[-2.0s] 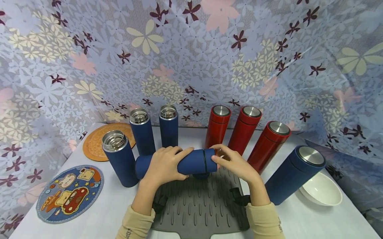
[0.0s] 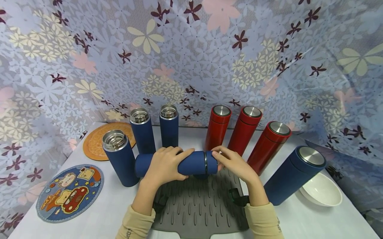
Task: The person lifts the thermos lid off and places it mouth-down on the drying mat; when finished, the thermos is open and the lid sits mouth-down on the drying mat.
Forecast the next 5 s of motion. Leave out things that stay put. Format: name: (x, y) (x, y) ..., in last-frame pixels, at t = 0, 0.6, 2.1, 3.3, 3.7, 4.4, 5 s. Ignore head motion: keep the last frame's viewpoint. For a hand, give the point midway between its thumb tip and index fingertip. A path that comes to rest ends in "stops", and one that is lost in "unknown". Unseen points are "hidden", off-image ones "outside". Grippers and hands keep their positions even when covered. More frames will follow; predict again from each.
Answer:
blue thermos body: (171, 165) (170, 164) (178, 152) (194, 138) (194, 133) stops
blue thermos lid: (212, 163) (212, 161) (221, 159) (223, 161) (223, 161) (222, 159) (221, 165)
left hand: (196, 162) (195, 161) (194, 148) (200, 134) (198, 126) (193, 131) (178, 158)
right hand: (216, 153) (214, 153) (224, 154) (223, 157) (223, 156) (221, 157) (221, 164)

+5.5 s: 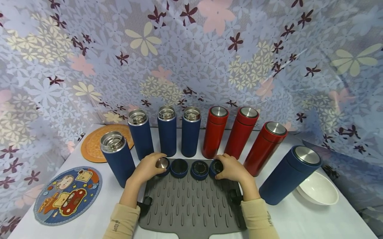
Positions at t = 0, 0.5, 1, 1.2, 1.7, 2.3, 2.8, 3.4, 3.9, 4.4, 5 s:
glossy red thermos body: (214, 137) (214, 137) (214, 137) (214, 137) (213, 137) (215, 136) (204, 144) (216, 160) (209, 166) (207, 163) (219, 161)
glossy red steel-topped lid: (218, 114) (218, 114) (218, 114) (218, 114) (218, 114) (218, 111) (188, 133) (181, 151) (174, 159) (170, 160) (181, 160)
left hand: (172, 162) (167, 160) (166, 158) (166, 158) (166, 158) (166, 158) (166, 158) (171, 144) (183, 149) (178, 149) (185, 159)
right hand: (219, 168) (219, 169) (224, 141) (224, 133) (219, 129) (218, 127) (208, 142) (206, 156) (198, 162) (196, 161) (207, 159)

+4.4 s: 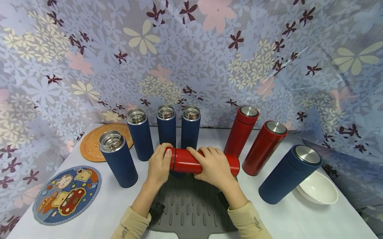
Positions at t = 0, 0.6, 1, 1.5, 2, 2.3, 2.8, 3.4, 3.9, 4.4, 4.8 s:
glossy red thermos body: (207, 163) (219, 160) (216, 162) (216, 160) (216, 160) (215, 161) (215, 161) (214, 160) (216, 161) (215, 159) (215, 153)
glossy red steel-topped lid: (169, 159) (181, 159) (177, 161) (178, 159) (177, 160) (176, 161) (176, 160) (173, 160) (175, 160) (175, 158) (165, 157)
left hand: (177, 149) (185, 159) (182, 160) (183, 155) (182, 157) (180, 151) (182, 161) (179, 153) (182, 159) (180, 155) (176, 153)
right hand: (196, 161) (207, 159) (204, 160) (205, 159) (205, 159) (203, 160) (204, 159) (202, 159) (204, 159) (204, 157) (210, 150)

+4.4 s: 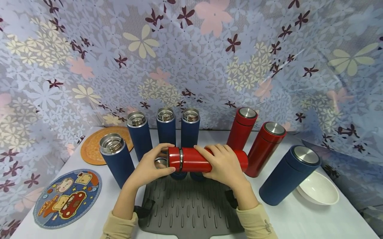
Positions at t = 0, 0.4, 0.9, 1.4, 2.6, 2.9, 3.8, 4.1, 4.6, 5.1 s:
glossy red thermos body: (214, 161) (215, 155) (221, 147) (222, 141) (215, 136) (213, 136) stops
glossy red steel-topped lid: (174, 159) (165, 159) (161, 185) (159, 193) stops
left hand: (180, 156) (175, 154) (169, 183) (167, 192) stops
right hand: (203, 159) (209, 152) (220, 142) (225, 138) (218, 132) (217, 131) (237, 127) (246, 129) (245, 128) (241, 126)

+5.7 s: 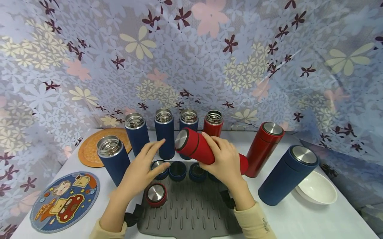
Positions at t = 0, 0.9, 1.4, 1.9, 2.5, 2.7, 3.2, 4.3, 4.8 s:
matte red thermos body: (219, 155) (207, 162) (208, 159) (219, 158) stops
matte red steel-topped lid: (186, 142) (169, 160) (168, 160) (178, 160) (176, 160) stops
left hand: (174, 153) (173, 149) (175, 148) (183, 162) (180, 154) (183, 159) (181, 153) (181, 154) (182, 158)
right hand: (206, 146) (188, 159) (190, 158) (200, 159) (198, 159) (200, 158) (198, 159) (198, 159) (200, 157)

